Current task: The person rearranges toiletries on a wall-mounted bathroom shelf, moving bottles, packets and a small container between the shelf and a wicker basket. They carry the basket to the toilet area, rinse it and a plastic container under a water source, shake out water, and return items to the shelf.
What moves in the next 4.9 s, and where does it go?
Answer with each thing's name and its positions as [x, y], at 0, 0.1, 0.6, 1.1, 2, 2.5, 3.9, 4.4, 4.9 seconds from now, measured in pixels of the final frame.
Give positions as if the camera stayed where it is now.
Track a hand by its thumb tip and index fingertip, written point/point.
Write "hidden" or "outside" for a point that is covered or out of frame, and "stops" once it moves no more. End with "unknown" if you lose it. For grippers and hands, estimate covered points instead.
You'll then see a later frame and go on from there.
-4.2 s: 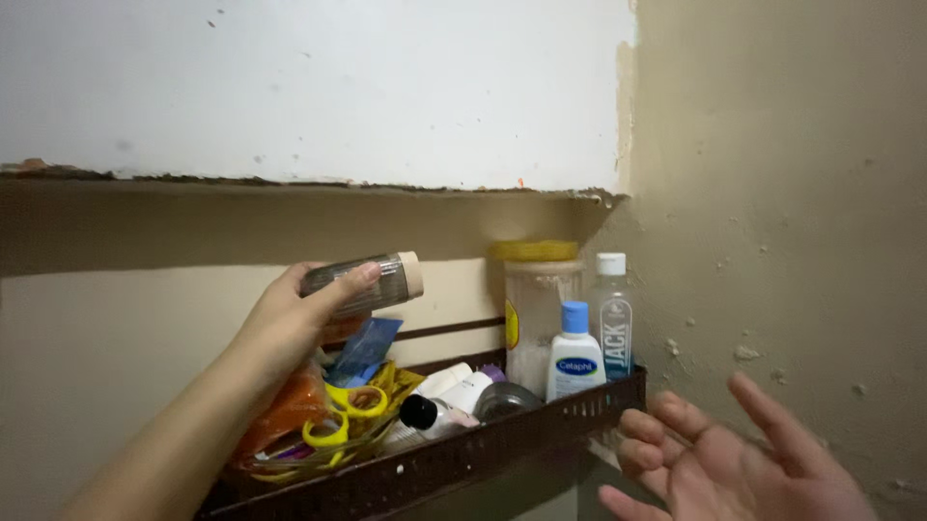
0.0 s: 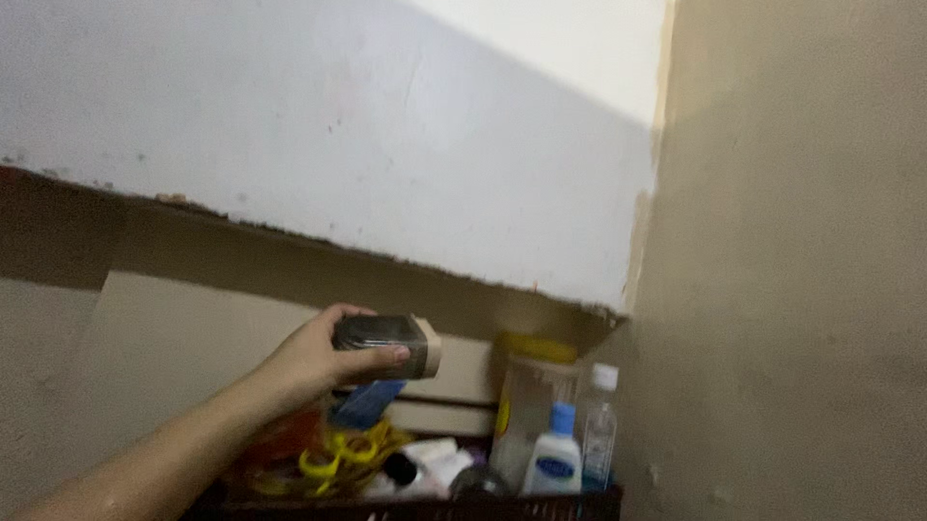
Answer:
smoky plastic container with beige rim: [385, 347] [383, 355] [386, 368] [374, 359] [377, 371] [378, 375] [350, 364] [354, 368] [332, 379]
small bottle with black cap: [414, 479] [414, 479] [414, 479] [414, 479] [475, 441] [451, 471] [503, 445] stops
round grey ribbed lid: [479, 485] [479, 485] hidden hidden hidden hidden hidden hidden [467, 414]
left hand: [402, 353]/[371, 325] [399, 375]/[368, 328] [402, 407]/[377, 333] [389, 389]/[369, 335] [389, 407]/[374, 342] [392, 413]/[376, 343] [354, 367]/[346, 349] [362, 401]/[351, 340] [300, 375]/[345, 355]
right hand: [744, 451]/[716, 449] [712, 433]/[690, 431] [452, 486]/[472, 452] [460, 433]/[458, 432] [475, 421]/[482, 420] [472, 459]/[474, 458] [503, 437]/[501, 424] [452, 481]/[480, 480] [492, 383]/[471, 390]

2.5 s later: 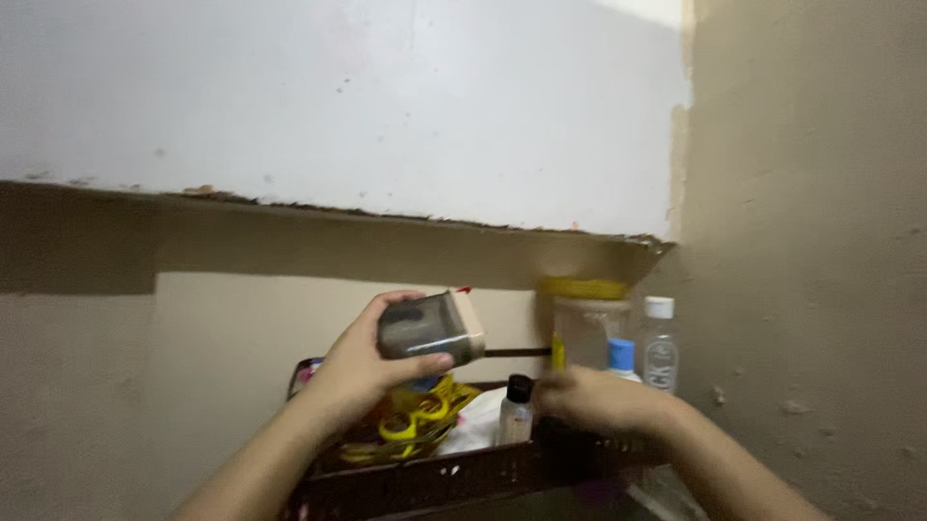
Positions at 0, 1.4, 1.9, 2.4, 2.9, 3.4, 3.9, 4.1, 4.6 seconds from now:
smoky plastic container with beige rim: [430, 330] [401, 323] [406, 327] [387, 339] [365, 312] [327, 301] [314, 305] [324, 313] [361, 322]
small bottle with black cap: [516, 412] [566, 383] [573, 388] stops
round grey ribbed lid: hidden hidden hidden [523, 357] [493, 371] hidden hidden hidden hidden
wrapped orange soap bar: [360, 404] [360, 404] [360, 404] [360, 404] [360, 404] [360, 404] [349, 406] [347, 399] [494, 325]
left hand: [450, 364]/[423, 300] [406, 325]/[395, 310] [420, 356]/[398, 300] [356, 339]/[395, 315] [351, 296]/[369, 309] [316, 286]/[319, 298] [325, 319]/[302, 286] [336, 362]/[317, 281] [350, 381]/[353, 280]
right hand: [534, 399]/[535, 398] [562, 376]/[557, 363] [518, 422]/[544, 418] [544, 324]/[524, 333] [507, 387]/[495, 361] [386, 382]/[407, 356] [372, 441]/[397, 387] [371, 415]/[393, 379] [519, 314]/[514, 316]

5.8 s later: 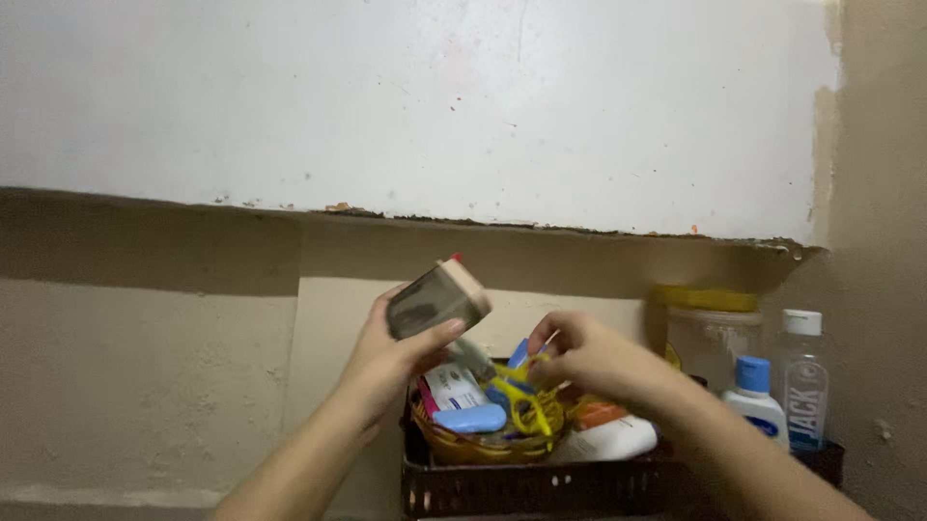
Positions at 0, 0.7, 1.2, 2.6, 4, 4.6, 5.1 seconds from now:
smoky plastic container with beige rim: [437, 304] [552, 298] [520, 343] outside [531, 349] [446, 332] [432, 334]
yellow-handled scissors: [517, 391] [619, 367] [587, 322] outside hidden hidden hidden
left hand: [462, 324]/[420, 291] [584, 333]/[522, 278] [549, 354]/[493, 325] outside [560, 404]/[508, 320] [476, 347]/[417, 320] [463, 346]/[401, 328]
right hand: [529, 373]/[532, 358] [697, 327]/[682, 326] [629, 328]/[624, 319] [639, 507]/[626, 487] [570, 351]/[558, 312] [500, 391]/[486, 384] [482, 381]/[490, 356]

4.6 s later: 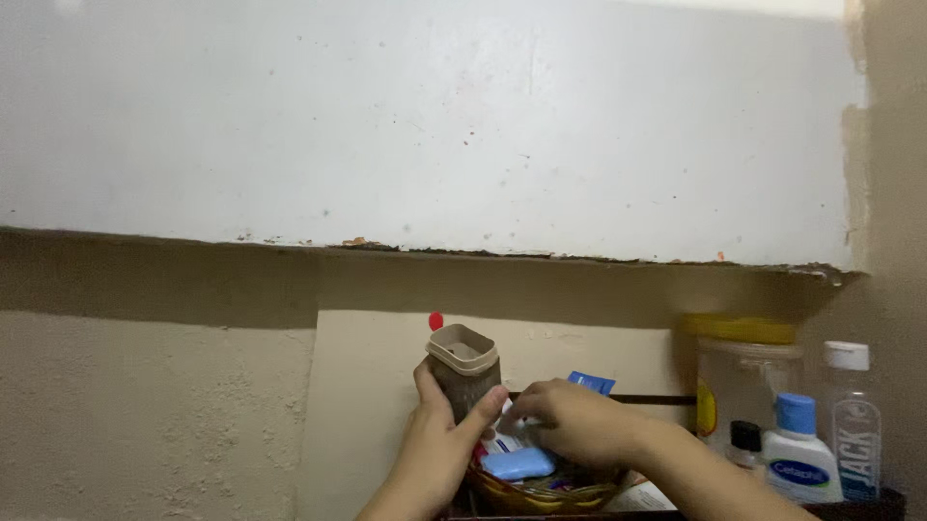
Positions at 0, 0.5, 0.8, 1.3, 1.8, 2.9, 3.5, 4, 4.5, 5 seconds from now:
smoky plastic container with beige rim: [465, 372] [450, 373] [449, 374] [449, 375] [450, 375] [461, 384] [470, 384] [467, 370] [479, 376] [485, 379]
white sachet: [505, 433] [490, 432] [492, 425] [556, 366] [561, 398] [655, 425] stops
gold foil sachet: [606, 446] [606, 446] [606, 446] [606, 446] [606, 446] [606, 446] [584, 432] [626, 355] [632, 375] [632, 375]
gold foil sachet: hidden hidden hidden hidden hidden [593, 449] [593, 449] [593, 449] [598, 440] [596, 428]
left hand: [496, 389]/[435, 358] [482, 388]/[418, 367] [483, 389]/[422, 367] [484, 390]/[422, 374] [483, 388]/[427, 372] [502, 409]/[428, 364] [500, 415]/[431, 360] [502, 389]/[435, 344] [508, 404]/[435, 353] [511, 408]/[442, 355]
right hand: [523, 436]/[508, 428] [503, 423]/[511, 395] [501, 428]/[498, 384] [584, 334]/[585, 325] [576, 371]/[582, 365] [634, 369]/[635, 309] [583, 440]/[600, 411] [634, 337]/[642, 330] [591, 428]/[628, 440] [605, 405]/[620, 402]

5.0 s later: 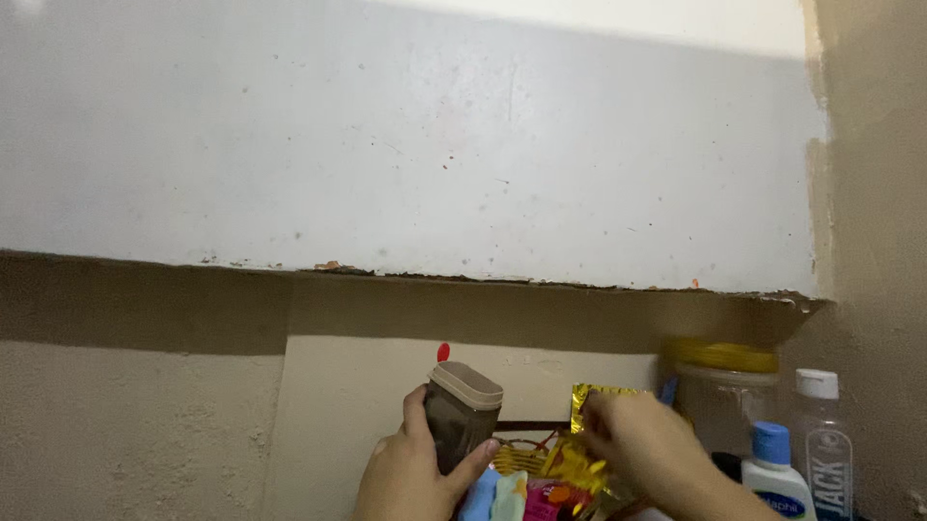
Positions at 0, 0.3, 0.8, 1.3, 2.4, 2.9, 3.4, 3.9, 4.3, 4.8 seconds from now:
smoky plastic container with beige rim: [462, 411] [461, 413] [459, 414] [458, 402] [587, 409] [577, 418] [605, 403] [636, 393] [632, 401] [507, 395]
gold foil sachet: [575, 466] [620, 416] [626, 462] [639, 482] stops
pink shampoo sachet: [543, 501] [543, 501] [543, 501] [543, 501] [518, 493] [543, 485] [563, 461] [620, 388] [639, 510] [639, 510]
left hand: [489, 442]/[418, 385] [490, 442]/[419, 389] [492, 444]/[422, 388] [497, 429]/[415, 384] [457, 495]/[451, 480] [468, 454]/[472, 437] [471, 392]/[462, 391] [521, 374]/[514, 381] [551, 387]/[543, 388] [529, 428]/[492, 389]
right hand: [584, 436]/[599, 432] [645, 368]/[659, 370] [634, 446]/[643, 433] [570, 482]/[560, 470] [601, 410]/[606, 387] [595, 405]/[599, 399] [628, 398]/[629, 384] [661, 393]/[661, 382] [646, 402]/[651, 380] [551, 424]/[543, 372]

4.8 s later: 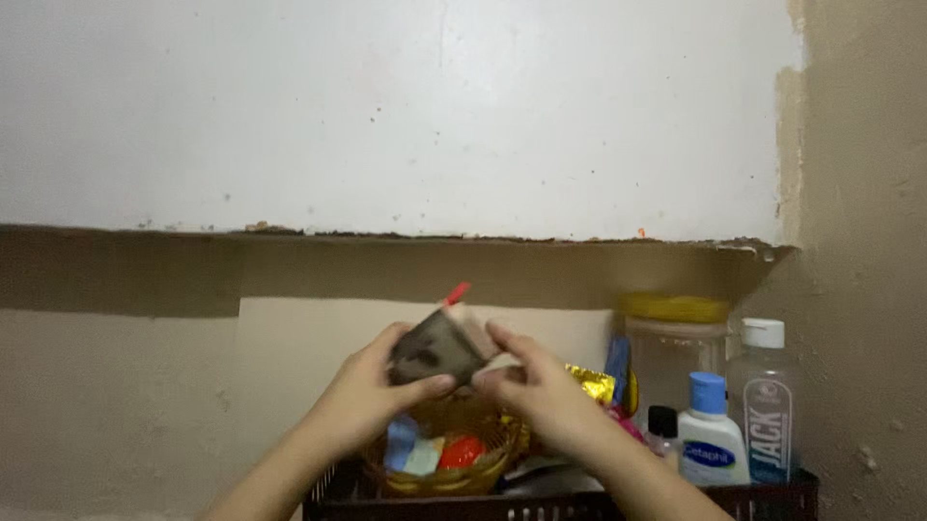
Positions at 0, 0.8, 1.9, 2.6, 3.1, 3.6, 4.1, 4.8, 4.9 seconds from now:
smoky plastic container with beige rim: [440, 350] [386, 367] [382, 367] [388, 367] [387, 368] [384, 369] [387, 363] [353, 338] [343, 342]
blue soap piece: [401, 441] [401, 441] hidden [385, 427] [346, 434] stops
pale green soap piece: [424, 456] [424, 456] [422, 451] [460, 405] [444, 451] stops
left hand: [452, 381]/[428, 345] [389, 389]/[360, 355] [382, 389]/[348, 353] [383, 390]/[357, 356] [383, 388]/[354, 355] [382, 386]/[355, 353] [377, 385]/[359, 343] [346, 359]/[322, 321] [338, 362]/[314, 322]
right hand: [482, 378]/[485, 328] [495, 416]/[492, 406] [458, 475]/[426, 468] [446, 439]/[443, 430] [466, 460]/[456, 408] [485, 435]/[472, 403] [496, 423]/[516, 411] [483, 409]/[509, 404] [479, 392]/[498, 381]

